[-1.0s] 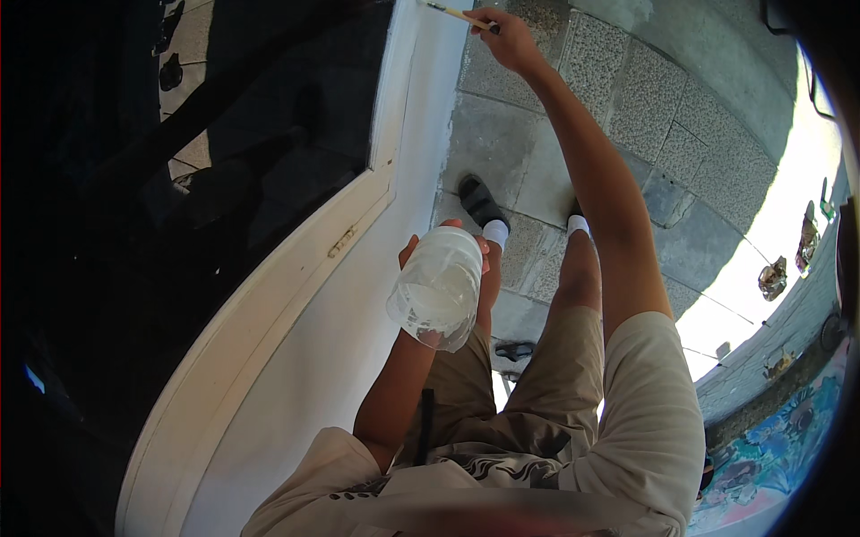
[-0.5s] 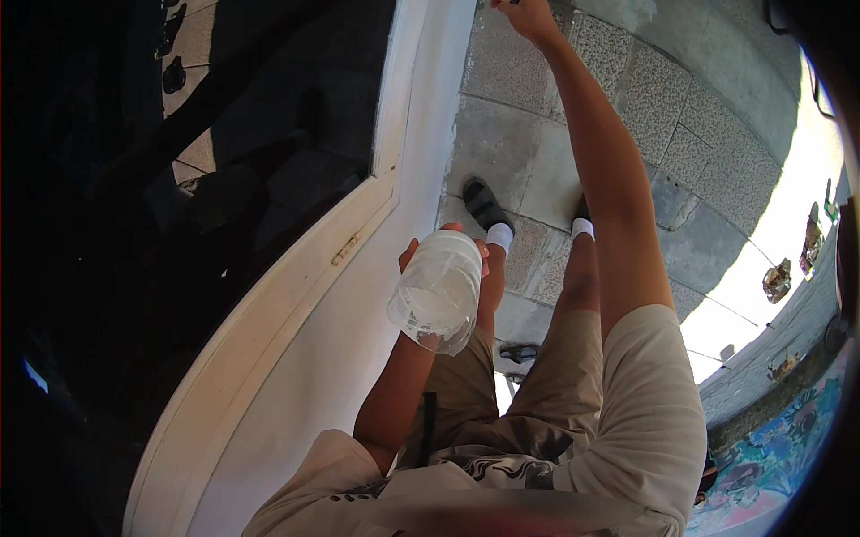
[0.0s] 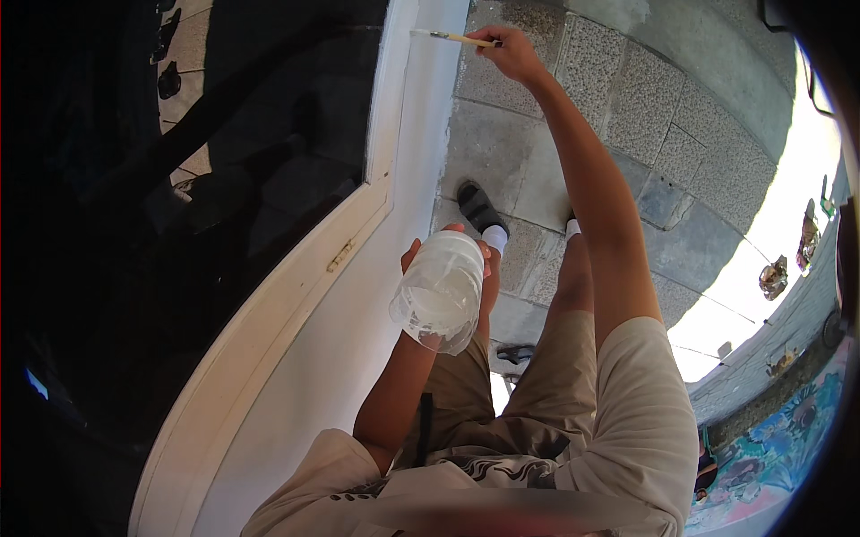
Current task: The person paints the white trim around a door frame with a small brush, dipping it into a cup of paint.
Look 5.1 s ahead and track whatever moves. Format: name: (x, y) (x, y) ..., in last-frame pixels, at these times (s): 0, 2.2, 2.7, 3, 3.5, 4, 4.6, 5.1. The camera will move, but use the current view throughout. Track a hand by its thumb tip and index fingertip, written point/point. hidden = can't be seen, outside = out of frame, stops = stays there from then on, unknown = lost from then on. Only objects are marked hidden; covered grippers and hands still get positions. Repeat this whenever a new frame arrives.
clear plastic cup of white paint: (439, 291) (430, 305) (425, 309) (431, 310) (432, 312) (432, 317) stops
small wooden-handled paintbrush: (454, 38) (415, 154) (436, 79) (414, 184) (438, 99) (484, 44) (418, 141) (420, 153)
left hand: (416, 238)/(460, 224) (407, 255)/(448, 237) (403, 262)/(441, 243) (406, 264)/(447, 245) (409, 267)/(450, 249) (410, 272)/(446, 255) (410, 273)/(455, 254) (409, 277)/(444, 259)
right hand: (475, 53)/(466, 40) (442, 147)/(428, 138) (454, 96)/(446, 79) (439, 188)/(426, 177) (455, 113)/(448, 100) (476, 52)/(476, 37) (444, 143)/(430, 133) (480, 36)/(475, 23)

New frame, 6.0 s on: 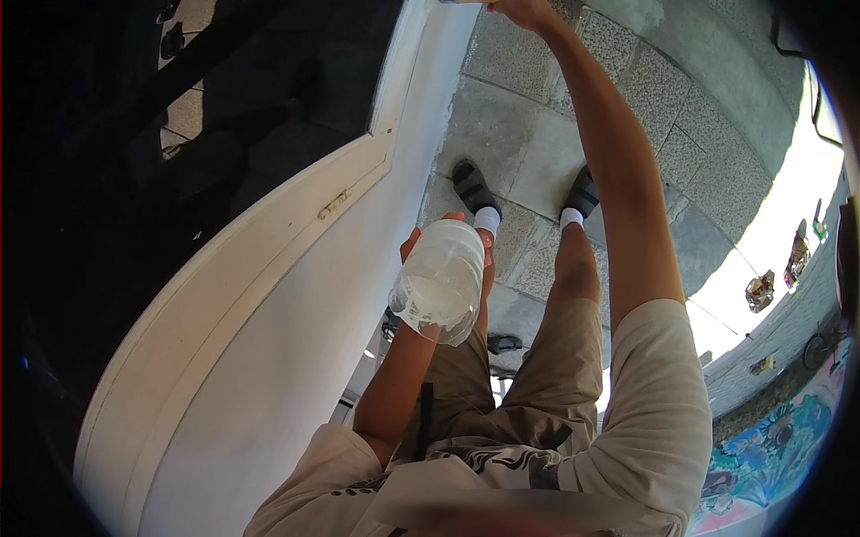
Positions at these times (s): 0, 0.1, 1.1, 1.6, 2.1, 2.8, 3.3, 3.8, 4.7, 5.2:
clear plastic cup of white paint: (439, 281) (436, 280) (458, 286) (466, 288) (466, 283) (458, 292) (455, 337) (498, 405) (422, 510) (397, 512)
small wooden-handled paintbrush: (473, 1) hidden hidden hidden (436, 81) (437, 88) (520, 171) (734, 318) outside outside
left hand: (415, 231)/(459, 213) (411, 232)/(454, 214) (429, 241)/(476, 221) (433, 238)/(483, 219) (434, 234)/(485, 217) (423, 243)/(477, 223) (412, 293)/(474, 274) (453, 400)/(503, 369) (360, 501)/(403, 511) (344, 505)/(371, 509)
right hand: (491, 2)/outside outside outside outside (452, 98)/(444, 84) (453, 102)/(447, 89) (533, 194)/(524, 178) (743, 338)/(744, 313) outside outside

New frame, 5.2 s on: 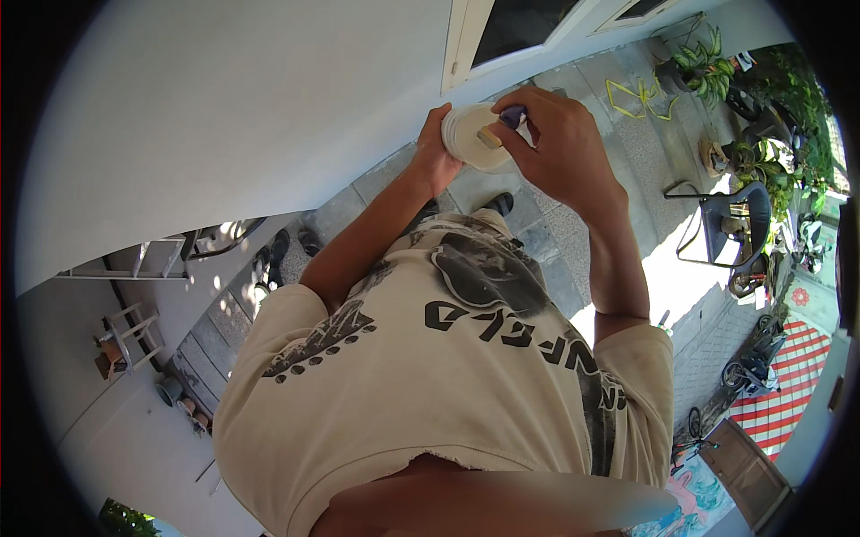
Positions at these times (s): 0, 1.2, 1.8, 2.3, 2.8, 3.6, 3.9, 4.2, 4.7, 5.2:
clear plastic cup of white paint: (477, 136) (467, 123) (509, 123) (549, 122) (536, 105) (503, 97) stops
small wooden-handled paintbrush: (497, 129) (502, 115) (582, 128) (632, 136) (578, 104) (538, 76) (550, 76) (537, 70) (551, 74) (535, 72)
left hand: (446, 105)/(483, 108) (430, 98)/(469, 99) (485, 100)/(513, 105) (540, 99)/(558, 114) (534, 78)/(553, 96) (496, 79)/(514, 93) stops
right hand: (499, 129)/(504, 116) (505, 109)/(510, 97) (604, 131)/(606, 130) (644, 163)/(643, 159) (579, 117)/(579, 111) (537, 81)/(539, 75) (547, 78)/(547, 72) (538, 78)/(540, 72) (551, 71)/(551, 68) (535, 82)/(535, 76)

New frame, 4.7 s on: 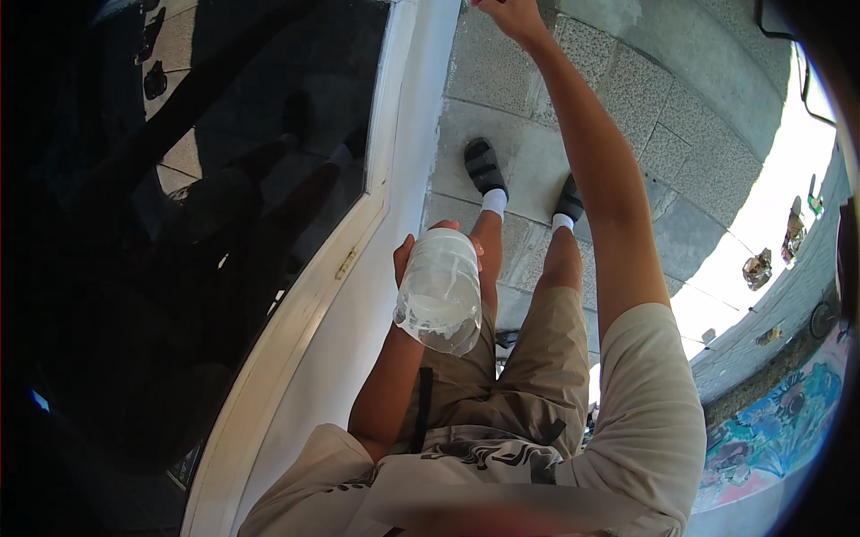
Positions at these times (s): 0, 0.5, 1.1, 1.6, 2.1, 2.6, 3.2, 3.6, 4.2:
clear plastic cup of white paint: (439, 290) (435, 287) (432, 286) (435, 287) (435, 285) (433, 285) (438, 290) (440, 295) (471, 376)
small wooden-handled paintbrush: (477, 3) (451, 21) (446, 27) (446, 33) (446, 38) (463, 4) outside (421, 140) (594, 206)
left hand: (406, 234)/(455, 222) (401, 231)/(452, 218) (400, 233)/(448, 219) (402, 232)/(450, 220) (402, 230)/(451, 219) (399, 230)/(448, 217) (404, 233)/(454, 220) (406, 241)/(454, 226) (430, 339)/(490, 335)
right hand: outside (470, 41)/(460, 26) (462, 44)/(456, 28) outside (465, 43)/(451, 33) (475, 15)/(470, 1) (491, 6)/outside (436, 156)/(427, 141) (601, 235)/(598, 217)

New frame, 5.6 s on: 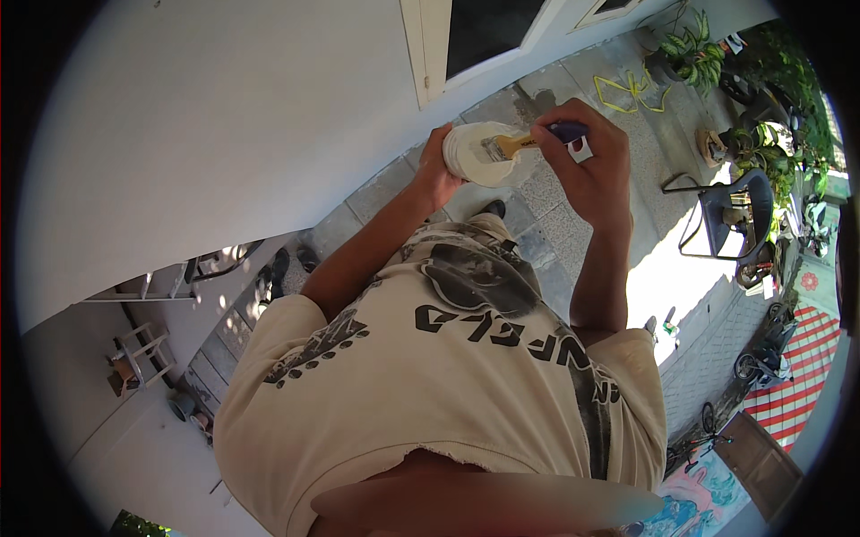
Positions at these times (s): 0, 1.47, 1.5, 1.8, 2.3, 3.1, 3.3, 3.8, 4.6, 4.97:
clear plastic cup of white paint: (480, 153) (425, 155) (426, 155) (425, 155) (458, 157) (433, 146) (414, 140) (409, 142) (416, 141) (416, 143)
small wooden-handled paintbrush: (519, 141) (444, 162) (444, 162) (450, 174) (496, 176) (505, 126) (478, 121) (475, 100) (458, 98) (462, 99)
left hand: (447, 124)/(481, 131) (389, 139)/(426, 136) (388, 139)/(424, 137) (387, 141)/(422, 139) (423, 136)/(455, 140) (421, 117)/(444, 127) (409, 110)/(433, 122) (406, 118)/(431, 127) (415, 119)/(438, 129) (416, 120)/(438, 131)
right hand: (538, 133)/(545, 124) (459, 153)/(466, 143) (457, 154)/(465, 143) (465, 170)/(473, 160) (519, 186)/(515, 173) (514, 144)/(512, 138) (481, 134)/(481, 122) (477, 109)/(478, 100) (456, 110)/(459, 100) (465, 109)/(465, 100)

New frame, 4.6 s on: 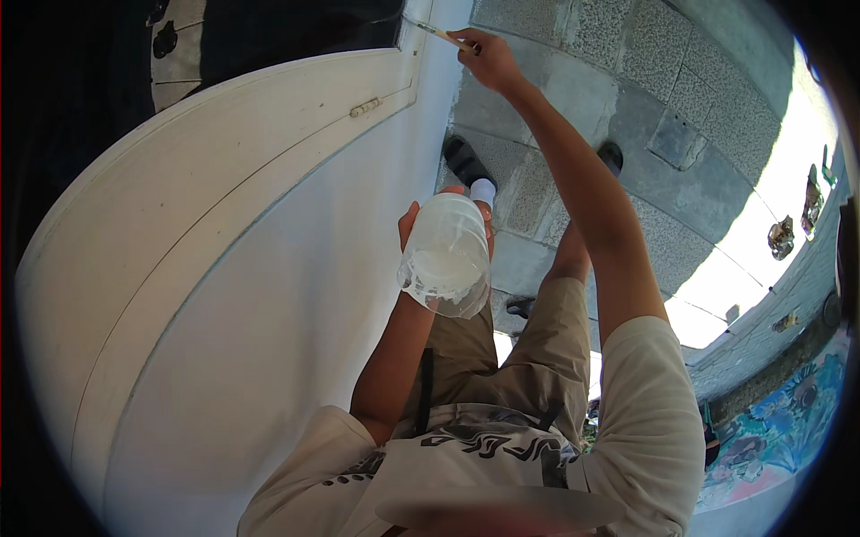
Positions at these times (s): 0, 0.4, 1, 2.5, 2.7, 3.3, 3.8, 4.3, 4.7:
clear plastic cup of white paint: (445, 254) (449, 254) (449, 257) (449, 264) (449, 264) (463, 260) (453, 258) (474, 296) (582, 330)
small wooden-handled paintbrush: (445, 35) (454, 30) (449, 41) hidden hidden hidden (459, 76) (657, 174) hidden
left hand: (410, 201)/(462, 184) (414, 202)/(465, 184) (415, 205)/(465, 188) (416, 217)/(461, 200) (416, 216)/(460, 200) (432, 210)/(479, 195) (414, 212)/(467, 193) (421, 269)/(486, 252) (479, 317)/(585, 291)
right hand: (461, 57)/(450, 36) (473, 41)/(459, 26) (470, 51)/(456, 37) outside outside outside (476, 93)/(466, 76) (667, 215)/(666, 192) unknown

